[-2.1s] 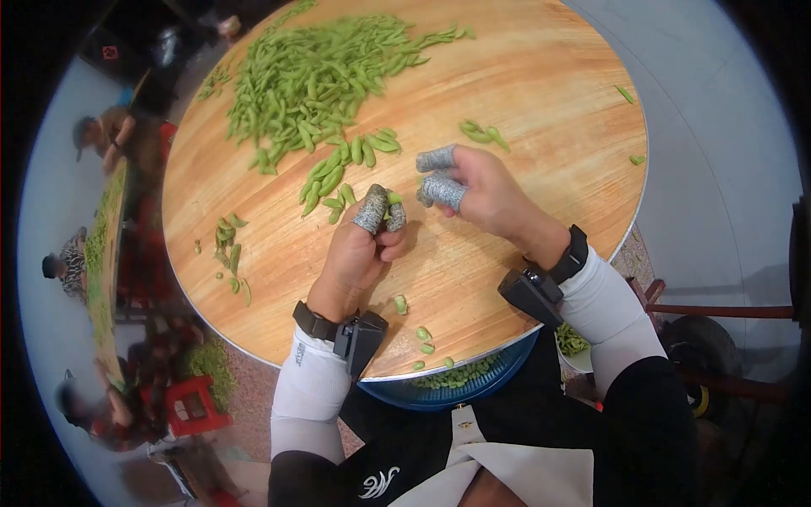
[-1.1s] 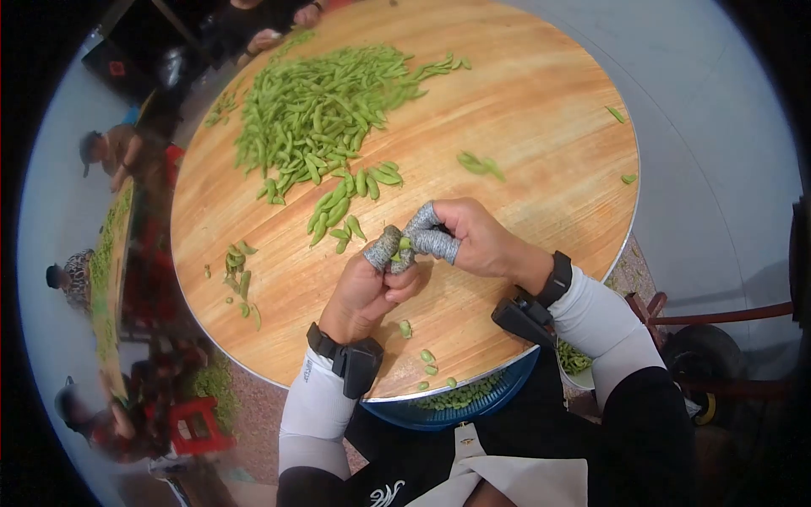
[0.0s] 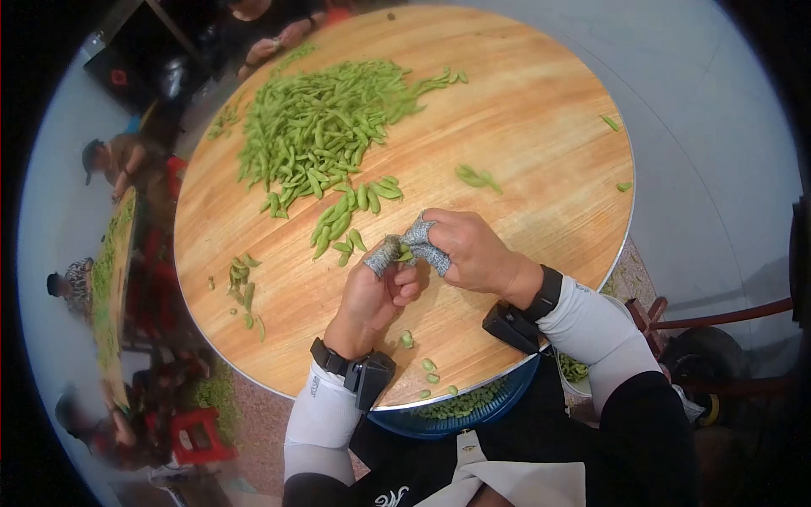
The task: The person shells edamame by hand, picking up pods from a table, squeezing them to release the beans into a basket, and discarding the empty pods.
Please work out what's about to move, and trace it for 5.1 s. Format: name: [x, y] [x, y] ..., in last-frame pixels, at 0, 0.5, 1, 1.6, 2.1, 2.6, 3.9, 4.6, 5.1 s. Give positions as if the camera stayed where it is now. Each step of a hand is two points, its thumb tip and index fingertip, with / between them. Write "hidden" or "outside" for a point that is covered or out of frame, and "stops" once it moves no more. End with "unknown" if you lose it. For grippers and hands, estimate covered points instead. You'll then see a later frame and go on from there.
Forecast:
green edamame pod: [404, 253] [408, 246] hidden hidden [403, 247] [403, 255] [395, 252] [419, 231] [434, 218]
left hand: [390, 239]/[406, 252] [394, 239]/[401, 249] [418, 237]/[427, 241] [414, 245]/[419, 249] [366, 223]/[398, 244] [391, 240]/[399, 251] [382, 238]/[390, 235] [408, 254]/[402, 238] [382, 288]/[390, 270]
right hand: [428, 255]/[424, 243] [416, 249]/[412, 236] [420, 235]/[416, 237] [414, 240]/[411, 240] [416, 237]/[417, 244] [421, 240]/[415, 247] [412, 250]/[408, 251] [416, 248]/[415, 247] [452, 207]/[448, 202]

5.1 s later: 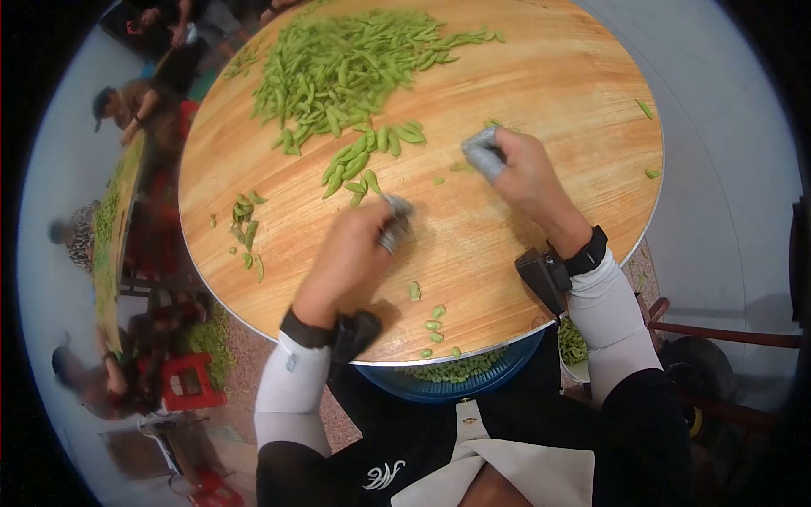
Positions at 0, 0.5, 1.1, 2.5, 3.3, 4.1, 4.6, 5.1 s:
green edamame pod: [373, 183] [397, 180] [428, 177] [425, 183] [479, 153] [486, 147] stops
green edamame pod: hidden hidden hidden hidden hidden [418, 188] [423, 198] [427, 207]
left hand: [396, 233]/[408, 215] [352, 183]/[360, 171] [418, 195]/[411, 172] [411, 185]/[418, 186] [438, 276]/[445, 257] [412, 196]/[419, 192] [413, 200]/[419, 210] [421, 213]/[426, 214]
right hand: [482, 157]/[478, 151] [449, 175]/[447, 179] [441, 180]/[439, 188] [435, 188]/[434, 192] [495, 157]/[495, 151] [439, 187]/[433, 189] [436, 197]/[431, 195] [439, 207]/[433, 205]

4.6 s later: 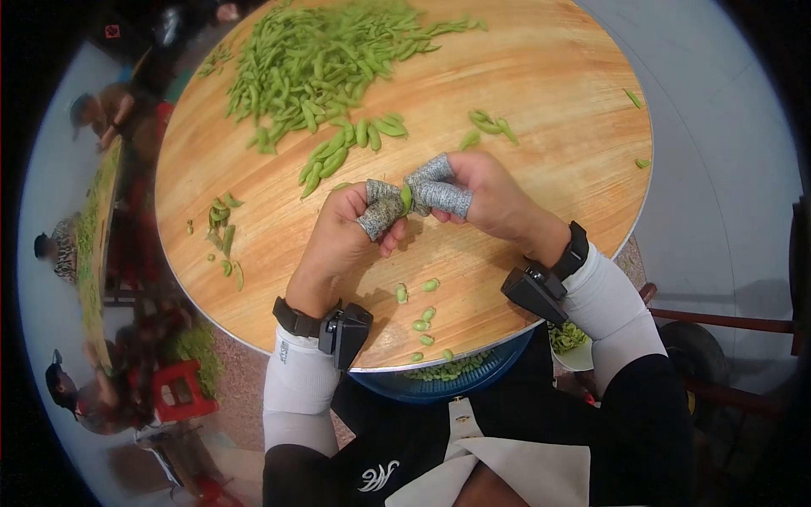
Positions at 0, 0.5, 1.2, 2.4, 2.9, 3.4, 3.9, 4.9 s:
green edamame pod: [407, 196] [411, 205] [409, 192] [407, 196] [412, 190] [404, 206] [443, 161] [474, 138]
left hand: [396, 199]/[403, 209] [405, 211]/[411, 213] [401, 202]/[403, 207] [412, 210]/[416, 198] [402, 193]/[402, 190] [400, 206]/[406, 201] [366, 249]/[362, 228] [401, 177]/[404, 163]
right hand: [421, 195]/[415, 193] [424, 205]/[418, 202] [423, 193]/[416, 194] [422, 194]/[417, 191] [421, 197]/[417, 191] [417, 211]/[418, 204] [465, 157]/[464, 146] [427, 189]/[418, 189]

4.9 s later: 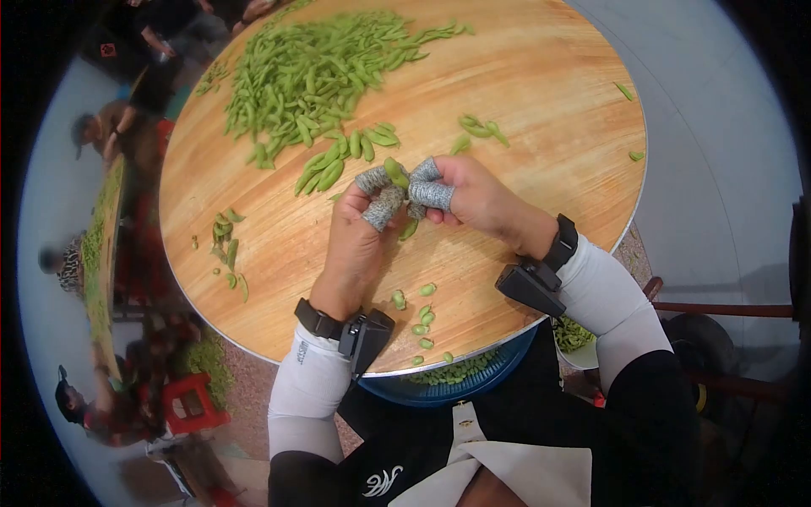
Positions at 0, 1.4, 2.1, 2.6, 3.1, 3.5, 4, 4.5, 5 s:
long green edamame pod: [395, 174] [408, 186] [404, 186] [400, 194] [407, 177] [401, 176] [402, 172] [405, 173] [393, 181]
left hand: [391, 186]/[394, 172] [389, 193]/[397, 198] [401, 212]/[393, 201] [379, 188]/[421, 212] [412, 214]/[397, 199] [404, 200]/[393, 195] [408, 199]/[400, 195] [416, 193]/[412, 194] [383, 187]/[395, 194]

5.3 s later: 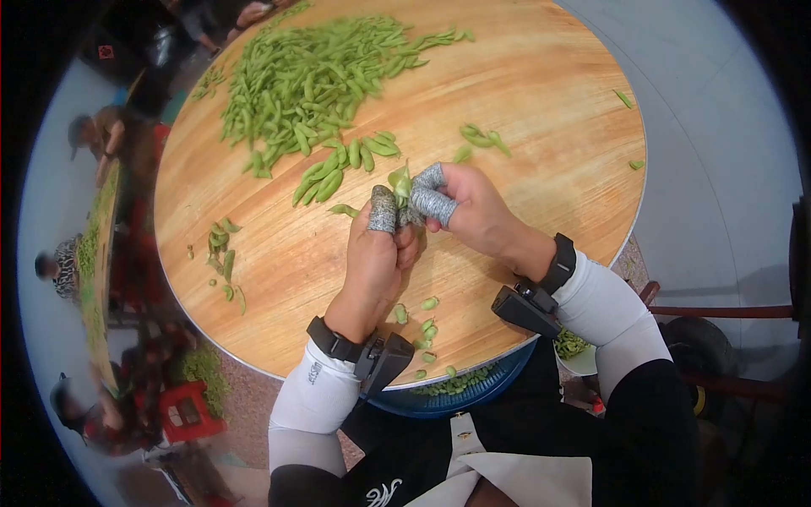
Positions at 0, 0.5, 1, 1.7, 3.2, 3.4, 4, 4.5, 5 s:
long green edamame pod: [402, 185] [400, 195] [398, 193] hidden hidden [515, 117] stops
bunch of green edamame pods: [340, 164] [340, 164] [340, 164] [340, 164] [350, 155] [360, 167] stops
left hand: [389, 193]/[403, 209] [389, 202]/[401, 207] [399, 205]/[403, 200] [422, 320]/[423, 289] [340, 159]/[308, 130] [355, 196]/[332, 152] [165, 500]/outside [295, 180]/[289, 162] [325, 219]/[321, 213]
right hand: [415, 202]/[415, 202] [418, 208]/[416, 206] [429, 212]/[430, 202] [418, 174]/[408, 158] [472, 119]/[473, 115] [415, 122]/[416, 128] [417, 154]/[417, 146] [424, 173]/[421, 166] [406, 184]/[416, 182]

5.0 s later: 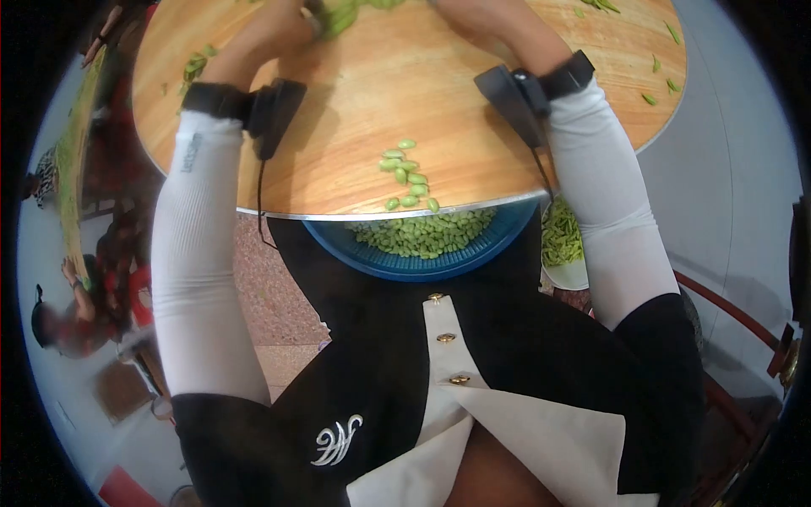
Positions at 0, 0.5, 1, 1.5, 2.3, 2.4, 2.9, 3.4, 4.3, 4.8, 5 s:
left hand: [317, 19]/[315, 16] [277, 2]/outside outside outside outside outside outside/[382, 2] outside outside outside outside
right hand: outside outside/[415, 5] outside outside outside outside outside outside outside outside outside

